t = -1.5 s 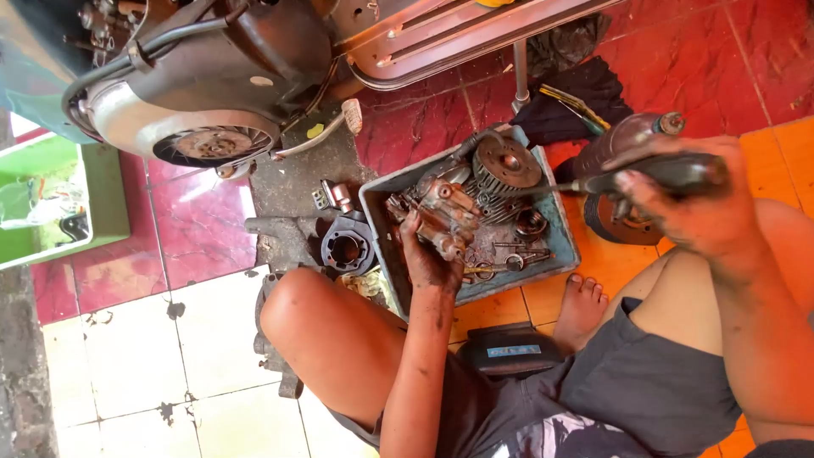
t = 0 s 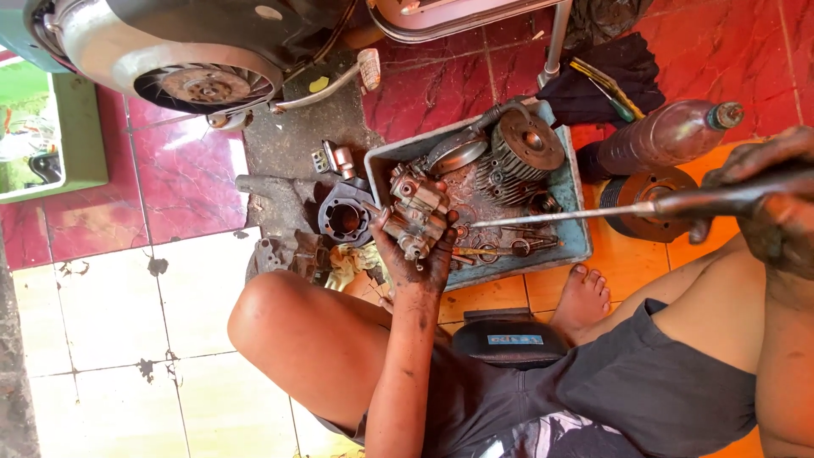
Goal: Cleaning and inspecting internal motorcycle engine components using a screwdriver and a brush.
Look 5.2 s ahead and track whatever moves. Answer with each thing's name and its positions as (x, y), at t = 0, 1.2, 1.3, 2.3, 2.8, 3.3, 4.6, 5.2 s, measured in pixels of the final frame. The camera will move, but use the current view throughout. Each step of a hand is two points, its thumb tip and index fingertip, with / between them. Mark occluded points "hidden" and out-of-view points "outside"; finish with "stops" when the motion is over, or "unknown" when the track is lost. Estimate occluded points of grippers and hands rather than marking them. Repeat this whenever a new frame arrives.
metal carburetor: (416, 216) (454, 215) (454, 213) (464, 207) stops
long black-handled screwdriver: (651, 209) (606, 185) (608, 184) (558, 242) (537, 276) (534, 286) (586, 299) (552, 309)
left hand: (389, 208)/(419, 181) (455, 209)/(443, 222) (456, 212)/(445, 223) (537, 249)/(532, 243) (499, 272)/(498, 265) (516, 272)/(512, 268) (559, 287)/(506, 281) (532, 288)/(517, 290)
right hand: (764, 201)/(740, 169) (626, 187)/(626, 167) (629, 189)/(630, 167) (575, 265)/(573, 258) (573, 308)/(567, 295) (549, 298)/(550, 324) (612, 338)/(628, 336) (565, 340)/(556, 342)

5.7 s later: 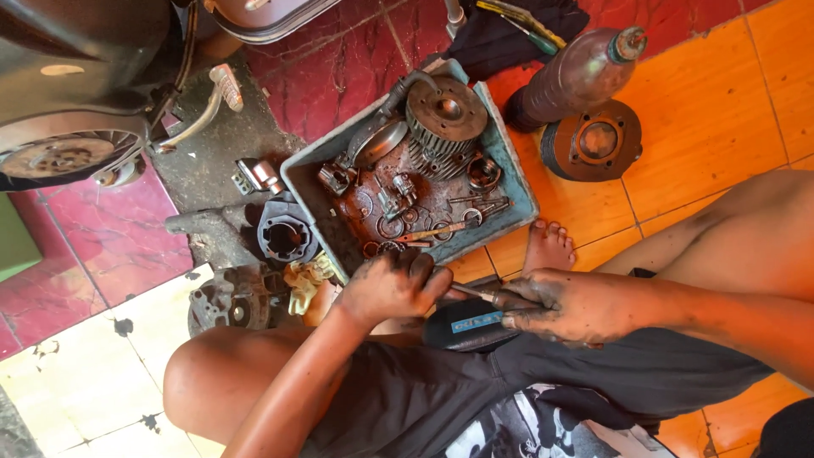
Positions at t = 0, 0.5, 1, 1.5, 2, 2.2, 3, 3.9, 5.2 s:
metal carburetor: (397, 196) (397, 196) (397, 196) (397, 196) (397, 196) (397, 196) (397, 196) (392, 197) (425, 230)
long black-handled screwdriver: (490, 296) (492, 275) (495, 296) (505, 299) (505, 269) (493, 272) (482, 290) (520, 226) (633, 257)
left hand: (448, 275)/(436, 280) (482, 275)/(475, 288) (477, 305)/(468, 298) (473, 305)/(463, 301) (451, 279)/(439, 270) (470, 283)/(457, 274) (466, 299)/(440, 302) (382, 212)/(348, 186) (439, 255)/(389, 223)
right hand: (507, 316)/(507, 290) (524, 272)/(509, 256) (536, 290)/(527, 288) (546, 292)/(542, 298) (525, 274)/(519, 254) (503, 288)/(508, 260) (512, 291)/(501, 272) (542, 253)/(539, 242) (781, 233)/(756, 234)

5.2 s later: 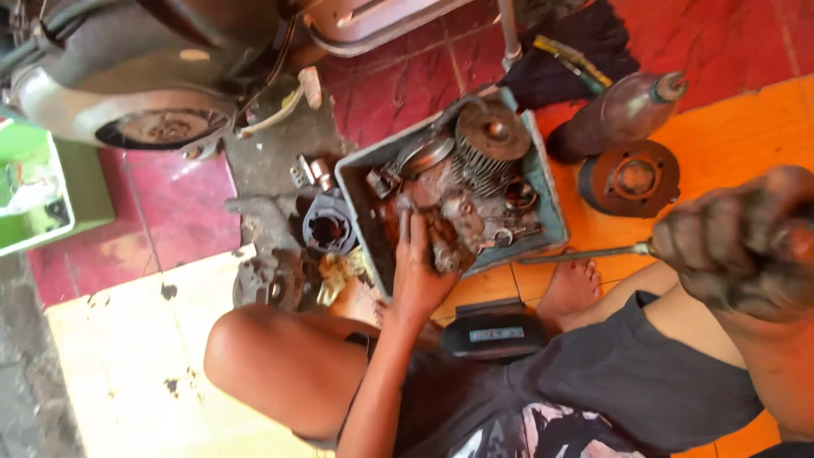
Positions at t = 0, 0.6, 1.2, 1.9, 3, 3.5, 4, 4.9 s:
metal carburetor: (455, 229) (471, 252) (463, 250) (451, 245) (441, 239) (434, 239) (434, 235) (418, 237)
long black-handled screwdriver: (644, 248) (639, 214) (613, 213) (577, 227) (540, 240) (533, 267) (534, 267) (575, 229)
left hand: (465, 250)/(424, 213) (482, 273)/(449, 256) (479, 277)/(440, 245) (471, 267)/(436, 248) (461, 262)/(421, 243) (444, 260)/(413, 241) (448, 262)/(411, 232) (408, 223)/(432, 221)
right hand: (774, 229)/(757, 236) (744, 175)/(747, 217) (733, 198)/(734, 208) (718, 195)/(683, 211) (605, 269)/(608, 230) (599, 293)/(610, 264) (609, 295)/(609, 258) (675, 236)/(668, 206)

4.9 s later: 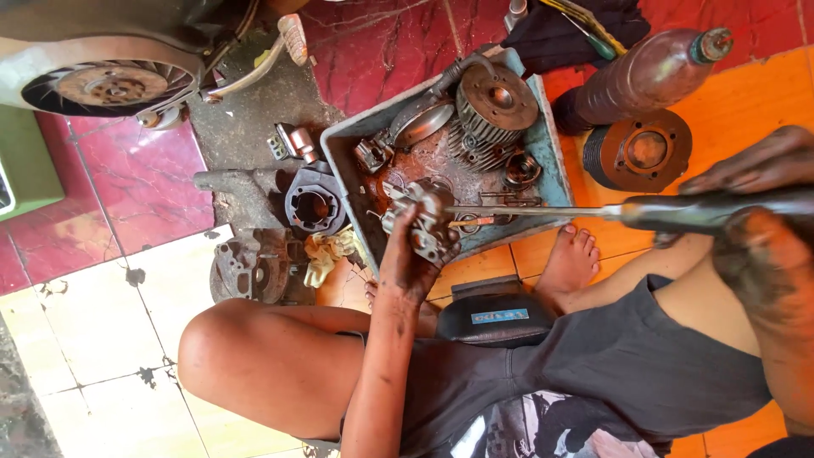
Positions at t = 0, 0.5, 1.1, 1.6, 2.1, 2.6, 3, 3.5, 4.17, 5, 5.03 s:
metal carburetor: (422, 220) (426, 212) (417, 210) (407, 209) (413, 270) (441, 295) (455, 272) (485, 237) (441, 220) (413, 212) (412, 212)
long black-handled screwdriver: (614, 212) (579, 239) (597, 249) (566, 190) (569, 212) (540, 251) (524, 237) (505, 230) (591, 207) (583, 223) (584, 231)
left hand: (415, 206)/(437, 203) (399, 201)/(444, 202) (388, 217)/(434, 189) (376, 211)/(424, 186) (403, 239)/(428, 190) (440, 237)/(462, 224) (435, 245)/(458, 247) (460, 215)/(486, 223) (408, 221)/(468, 193) (386, 216)/(413, 193) (387, 215)/(412, 193)
right hand: (739, 221)/(728, 187) (665, 256)/(667, 226) (716, 255)/(682, 223) (666, 189)/(618, 195) (582, 298)/(545, 230) (521, 306)/(508, 260) (497, 289)/(507, 246) (506, 257)/(509, 243) (597, 234)/(564, 187) (643, 256)/(600, 217) (645, 259)/(603, 222)

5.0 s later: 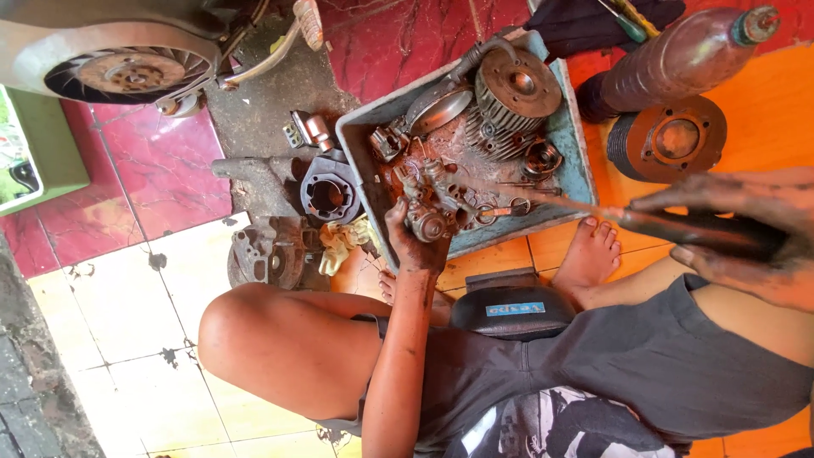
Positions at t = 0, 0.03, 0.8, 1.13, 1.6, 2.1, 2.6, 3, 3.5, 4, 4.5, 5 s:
long black-handled screwdriver: (610, 214) (612, 221) (580, 238) (590, 234) (569, 229) (560, 266) (561, 248) (564, 243) (558, 266) (561, 280) (567, 299) (563, 225)
left hand: (403, 203)/(431, 181) (403, 203)/(429, 181) (415, 200)/(432, 187) (424, 199)/(426, 203) (420, 194)/(426, 199) (437, 203)/(413, 194) (429, 196)/(403, 185) (428, 193)/(411, 191) (433, 206)/(425, 193) (443, 213)/(433, 195) (449, 225)/(431, 177) (413, 196)/(406, 183)
right hand: (675, 250)/(629, 207) (677, 253)/(632, 212) (643, 269)/(604, 224) (644, 271)/(602, 232) (636, 253)/(611, 222) (594, 304)/(586, 262) (580, 288)/(579, 253) (611, 260)/(592, 227) (571, 281)/(570, 284) (582, 294)/(587, 310) (565, 305)/(564, 321) (573, 255)/(581, 225)

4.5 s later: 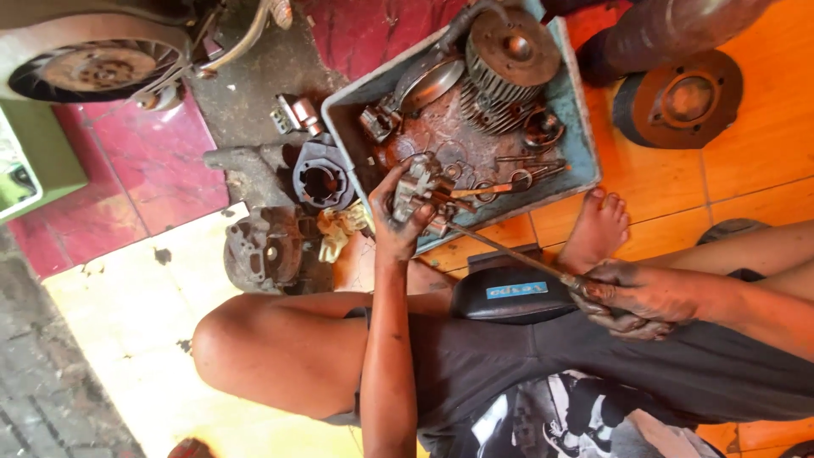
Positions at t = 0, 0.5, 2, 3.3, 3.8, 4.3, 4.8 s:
metal carburetor: (421, 193) (408, 190) (425, 191) (424, 196) (428, 200) (431, 197) (436, 200)
long black-handled screwdriver: (567, 280) (562, 204) (556, 220) (558, 232) (560, 234) (558, 259) (557, 230)
left hand: (438, 212)/(419, 161) (401, 182)/(395, 167) (408, 177)/(428, 177) (425, 183)/(411, 182) (425, 183)/(429, 200) (434, 189)/(418, 179) (422, 189)/(416, 197)
right hand: (565, 287)/(564, 302) (572, 235)/(581, 202) (585, 242)/(594, 213) (583, 243)/(582, 203) (578, 254)/(589, 214) (556, 273)/(578, 290) (594, 251)/(587, 217)

